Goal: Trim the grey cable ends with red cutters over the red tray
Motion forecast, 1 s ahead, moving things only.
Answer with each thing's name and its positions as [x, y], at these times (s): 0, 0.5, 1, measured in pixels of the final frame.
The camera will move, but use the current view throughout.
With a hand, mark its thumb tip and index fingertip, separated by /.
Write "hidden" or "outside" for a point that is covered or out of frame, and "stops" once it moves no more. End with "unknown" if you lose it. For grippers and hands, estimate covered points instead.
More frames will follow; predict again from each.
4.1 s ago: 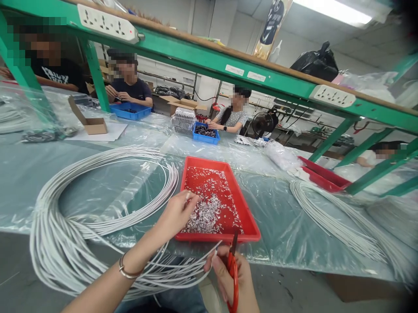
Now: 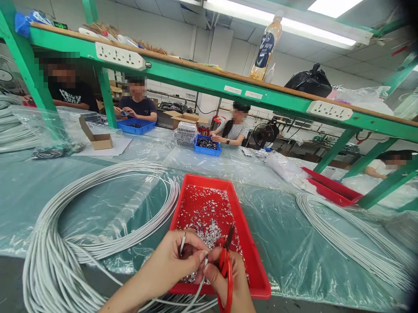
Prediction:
red-handled cutters: [226, 263] [227, 269] [227, 273]
left hand: [208, 251]/[207, 258] [203, 230]/[206, 229] [207, 239]/[203, 245]

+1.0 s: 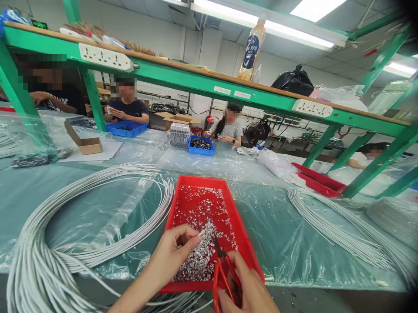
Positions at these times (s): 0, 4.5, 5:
coiled bundle of grey cables: [56, 256] [36, 265] [39, 266]
left hand: [201, 236]/[199, 243] [201, 251]/[197, 261] [195, 259]/[192, 270]

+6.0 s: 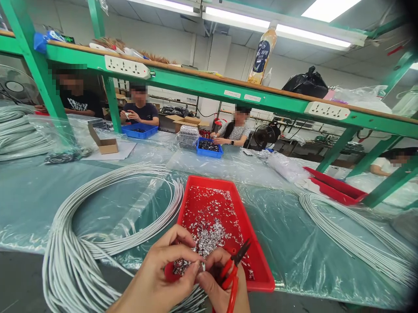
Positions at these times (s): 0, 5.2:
coiled bundle of grey cables: [82, 250] [102, 237]
left hand: [196, 261]/[209, 264] [206, 274]/[202, 284]

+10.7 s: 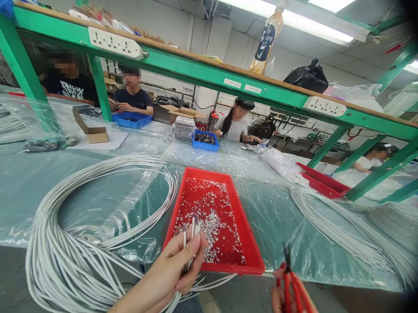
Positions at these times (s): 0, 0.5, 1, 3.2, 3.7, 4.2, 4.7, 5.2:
red-handled cutters: hidden hidden [224, 281] hidden hidden [231, 275] [237, 281] [218, 278]
coiled bundle of grey cables: [69, 248] [68, 252] [65, 253] [84, 239] [80, 239] [87, 237] [78, 242] [69, 249]
left hand: [200, 233]/[205, 244] [211, 259]/[198, 265] [197, 258]/[189, 261] [204, 243]/[218, 253] [210, 258]/[211, 263] [199, 262]/[199, 270] [203, 255]/[211, 262] [197, 261]/[194, 270]

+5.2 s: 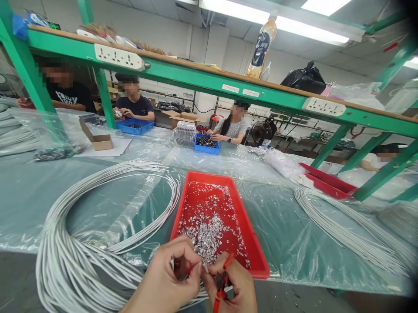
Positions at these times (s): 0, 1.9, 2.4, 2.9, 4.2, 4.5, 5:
red-handled cutters: [222, 283] hidden hidden hidden [226, 293] [231, 293] [225, 284]
coiled bundle of grey cables: [78, 254] [80, 248] [90, 247] [92, 249] [88, 253] stops
left hand: [200, 264]/[197, 274] [209, 235]/[207, 242] [220, 263]/[207, 276] [214, 274]/[209, 285] [203, 267]/[205, 278] [206, 265]/[208, 277] [203, 264]/[206, 273]

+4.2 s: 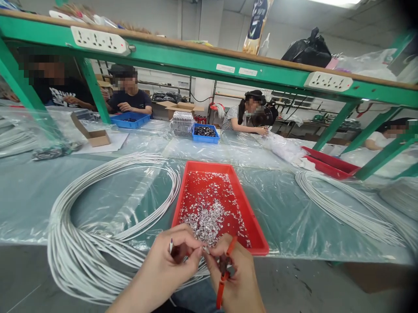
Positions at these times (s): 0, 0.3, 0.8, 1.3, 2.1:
red-handled cutters: [225, 270] [229, 270] [225, 262] [226, 265] [212, 261]
left hand: [202, 248]/[204, 257] [204, 246]/[207, 257] [202, 246]/[206, 253] [210, 241]/[210, 246] [199, 253]/[195, 251]
right hand: [210, 254]/[213, 263] [205, 256]/[215, 265] [211, 250]/[220, 262] [207, 250]/[218, 263] [217, 258]/[204, 255]

